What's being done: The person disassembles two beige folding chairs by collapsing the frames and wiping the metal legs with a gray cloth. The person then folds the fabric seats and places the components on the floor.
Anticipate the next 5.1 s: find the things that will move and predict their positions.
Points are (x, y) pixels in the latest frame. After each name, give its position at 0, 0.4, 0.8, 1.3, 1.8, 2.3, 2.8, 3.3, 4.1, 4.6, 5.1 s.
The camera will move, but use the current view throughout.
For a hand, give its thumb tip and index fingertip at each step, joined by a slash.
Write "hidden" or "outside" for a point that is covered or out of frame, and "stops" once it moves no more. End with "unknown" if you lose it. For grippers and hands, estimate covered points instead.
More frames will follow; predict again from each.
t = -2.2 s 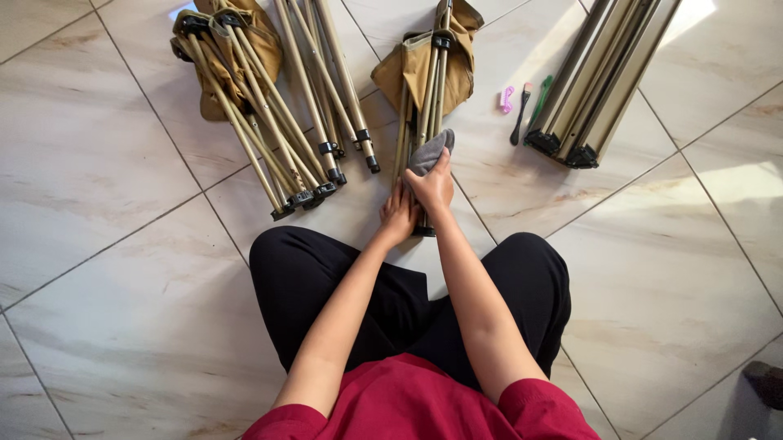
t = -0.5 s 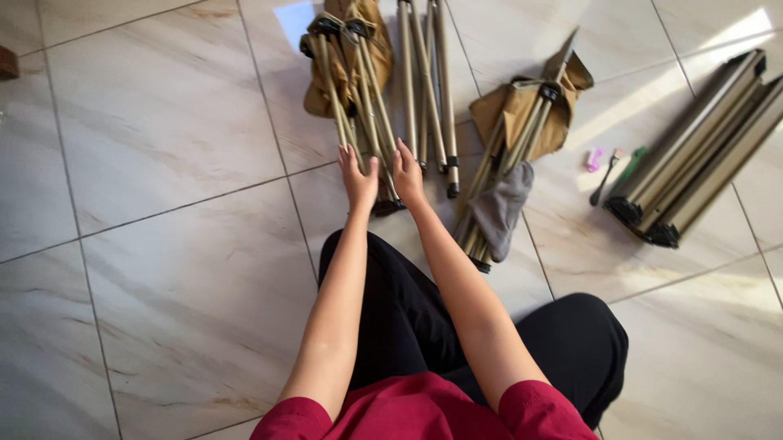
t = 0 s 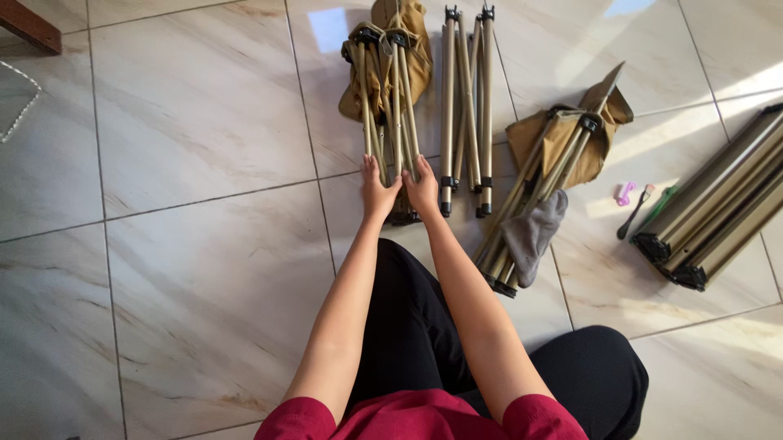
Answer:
beige folding chair: (389, 112) (369, 110) (324, 109) (282, 110) (276, 104) stops
folded metal leg frame: (467, 110) (467, 110) (467, 110) (467, 110) (467, 110) (448, 102) (420, 103) (353, 112) stops
left hand: (401, 175)/(370, 151) (355, 176)/(327, 154) (322, 175)/(292, 158) (298, 180)/(266, 170) (343, 147)/(320, 132) (429, 163)/(417, 148) (397, 161)/(389, 150) (348, 171)/(337, 162) (465, 208)/(454, 183) (494, 235)/(480, 210) (493, 237)/(483, 219)
right hand: (405, 170)/(421, 154) (375, 184)/(382, 159) (345, 180)/(346, 155) (320, 171)/(315, 149) (400, 133)/(400, 117) (462, 157)/(473, 150) (433, 154)/(439, 145) (376, 158)/(383, 147) (502, 199)/(520, 182) (503, 225)/(533, 206) (514, 228)/(529, 218)

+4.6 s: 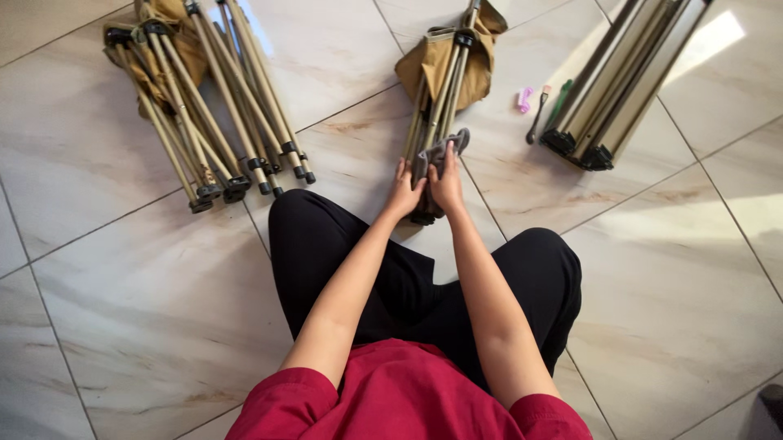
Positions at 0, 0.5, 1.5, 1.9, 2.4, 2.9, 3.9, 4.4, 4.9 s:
beige folding chair: (444, 98) (441, 98) (438, 91) (436, 89) (432, 90) (429, 89) (426, 86) (428, 84) (428, 94)
gray cloth: (443, 152) (440, 171) (440, 145) (433, 152) (434, 141) (429, 141) (431, 123) (445, 131) (445, 136)
left hand: (426, 178)/(408, 157) (425, 180)/(413, 165) (420, 175)/(415, 162) (408, 167)/(399, 153) (408, 166)/(399, 156) (400, 162)/(397, 151) (410, 175)/(396, 159) (414, 179)/(406, 157) (411, 188)/(403, 164)
right hand: (430, 165)/(453, 139) (439, 165)/(453, 151) (438, 150)/(451, 145) (437, 149)/(450, 141) (434, 151)/(445, 150) (416, 156)/(438, 140) (410, 149)/(443, 123) (425, 149)/(442, 145) (427, 149)/(442, 152)

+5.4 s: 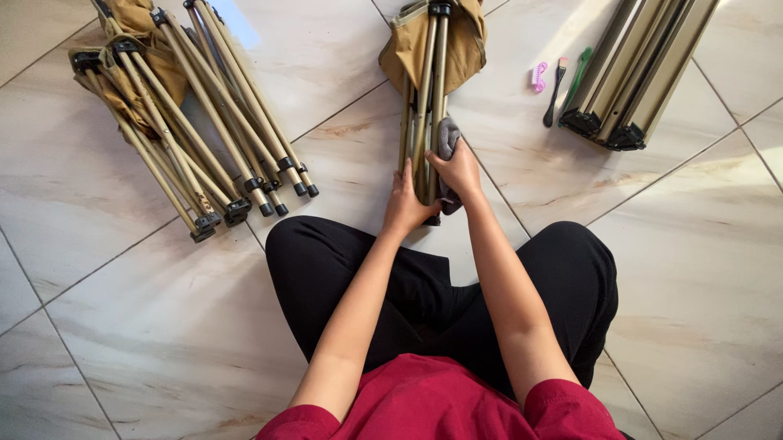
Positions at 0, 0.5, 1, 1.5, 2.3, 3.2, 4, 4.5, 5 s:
beige folding chair: (428, 93) (414, 83) (397, 89) (396, 88) (395, 82) (396, 81) stops
gray cloth: (448, 143) (446, 131) (407, 152) (402, 124) (401, 131) (408, 112) (412, 109) (402, 120) (426, 129)
left hand: (440, 204)/(405, 156) (417, 191)/(393, 158) (395, 165)/(383, 142) (391, 161)/(380, 143) stops
right hand: (428, 152)/(451, 143) (433, 141)/(459, 121) (408, 168)/(413, 143) (395, 151)/(399, 120) (394, 160)/(396, 132) (400, 140)/(405, 126) (409, 120)/(422, 108) (393, 149)/(402, 112) (406, 150)/(425, 122)

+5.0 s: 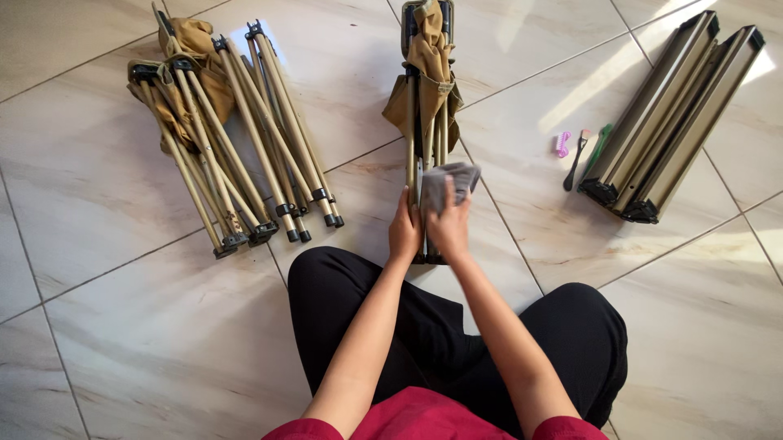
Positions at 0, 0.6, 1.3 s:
beige folding chair: (428, 134) (430, 141) (458, 119)
gray cloth: (449, 185) (450, 165) (466, 186)
left hand: (416, 206)/(405, 188) (421, 209)/(407, 193) (431, 201)/(419, 171)
right hand: (428, 202)/(448, 179) (425, 186)/(459, 168) (435, 202)/(470, 186)

